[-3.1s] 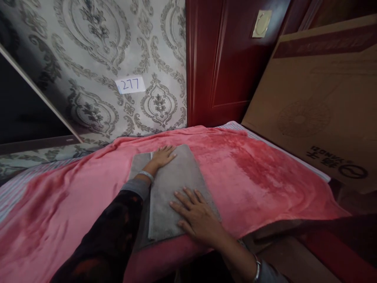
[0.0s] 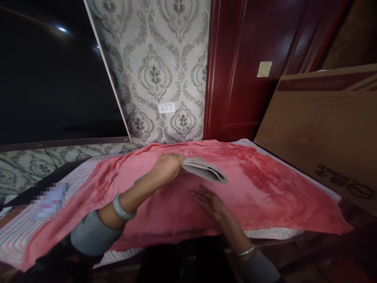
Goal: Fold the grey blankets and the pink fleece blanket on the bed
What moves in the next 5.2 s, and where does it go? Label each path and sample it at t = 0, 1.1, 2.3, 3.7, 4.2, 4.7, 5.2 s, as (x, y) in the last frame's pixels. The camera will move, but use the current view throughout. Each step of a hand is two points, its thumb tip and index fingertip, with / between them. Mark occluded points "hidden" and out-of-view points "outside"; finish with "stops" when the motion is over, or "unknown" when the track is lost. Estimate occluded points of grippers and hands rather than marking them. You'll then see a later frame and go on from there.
folded grey blanket: (197, 168) (176, 190) (174, 191) (171, 193) (175, 195) (174, 193) (174, 191)
left hand: (176, 164)/(180, 165) (151, 177)/(148, 184) (146, 186)/(140, 190) (151, 175)/(149, 170) (169, 172)/(167, 167) (159, 175)/(158, 169) (167, 194)/(166, 182)
right hand: (201, 193)/(200, 187) (203, 177)/(203, 179) (203, 178)/(203, 174) (184, 175)/(184, 168) (186, 169)/(189, 164) (187, 169)/(189, 163) (185, 191)/(187, 178)

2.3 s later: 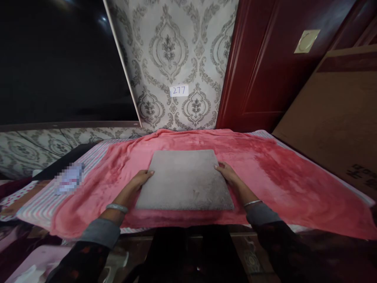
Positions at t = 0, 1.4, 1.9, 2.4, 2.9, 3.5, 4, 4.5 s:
left hand: (156, 173)/(151, 176) (161, 162)/(159, 157) (179, 160)/(177, 155) (169, 162)/(168, 157) (178, 182)/(177, 170) (156, 187)/(155, 177) (190, 194)/(188, 178) (181, 200)/(176, 183)
right hand: (215, 168)/(215, 165) (195, 164)/(194, 157) (197, 158)/(200, 153) (197, 158)/(200, 152) (196, 180)/(198, 167) (195, 185)/(197, 172) (210, 187)/(205, 174) (208, 191)/(205, 178)

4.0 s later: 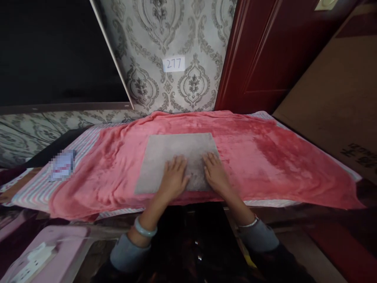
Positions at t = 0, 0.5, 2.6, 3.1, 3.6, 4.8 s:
left hand: (186, 175)/(185, 161) (177, 181)/(172, 166) (146, 154)/(145, 152) (149, 151)/(145, 151) (147, 152)/(145, 152) (166, 158)/(163, 149)
right hand: (206, 168)/(202, 156) (204, 172)/(201, 160) (217, 148)/(213, 146) (211, 147)/(209, 145) (208, 149)/(209, 141) (192, 158)/(196, 147)

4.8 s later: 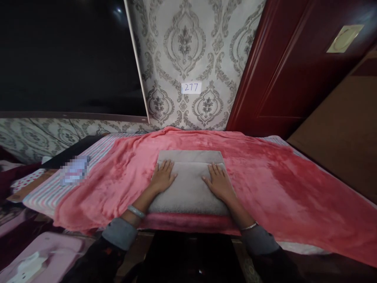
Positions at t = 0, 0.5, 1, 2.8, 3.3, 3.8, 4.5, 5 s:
folded grey blanket: (190, 181) (190, 180) (190, 179) (189, 180) (188, 180) (190, 174) (191, 188) (192, 188)
left hand: (176, 174)/(174, 163) (168, 169)/(162, 160) (191, 184)/(190, 170) (162, 171)/(158, 163) (166, 160)/(162, 164) (164, 144)/(162, 147) (195, 175)/(195, 164) (173, 160)/(174, 154)
right hand: (203, 177)/(208, 166) (204, 176)/(209, 166) (202, 176)/(204, 165) (217, 170)/(222, 162) (217, 160)/(216, 163) (228, 161)/(225, 160) (206, 178)/(208, 167) (204, 181)/(208, 169)

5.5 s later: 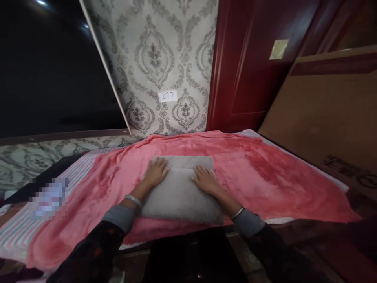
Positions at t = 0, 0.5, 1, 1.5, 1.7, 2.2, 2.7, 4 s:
left hand: (169, 168)/(168, 161) (173, 167)/(173, 160) (164, 158)/(161, 154) (195, 168)/(195, 160) (179, 163)/(179, 156) (161, 161)/(160, 155) unknown
right hand: (192, 176)/(193, 168) (193, 172)/(196, 164) (194, 171)/(196, 162) (200, 166)/(201, 158) (200, 166)/(201, 158) (200, 166)/(201, 159) (196, 173)/(199, 162) (192, 193)/(194, 179)

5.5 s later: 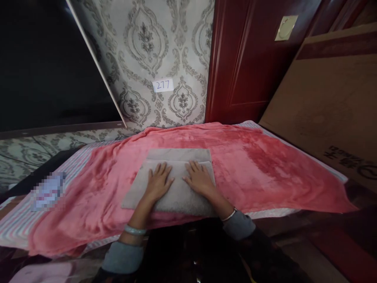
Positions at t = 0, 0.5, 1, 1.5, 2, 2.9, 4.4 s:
folded grey blanket: (175, 181) (177, 180) (177, 182) (178, 185) (180, 185) (186, 182) (177, 181)
left hand: (169, 177)/(169, 167) (173, 178)/(172, 168) (174, 179)/(173, 169) (169, 178)/(168, 167) (152, 167)/(149, 160) (173, 170)/(172, 161) (156, 178)/(154, 168)
right hand: (184, 175)/(186, 163) (199, 176)/(204, 165) (200, 172)/(202, 163) (191, 176)/(194, 165) (191, 176)/(194, 165) (191, 169)/(196, 160) (189, 168)/(194, 158)

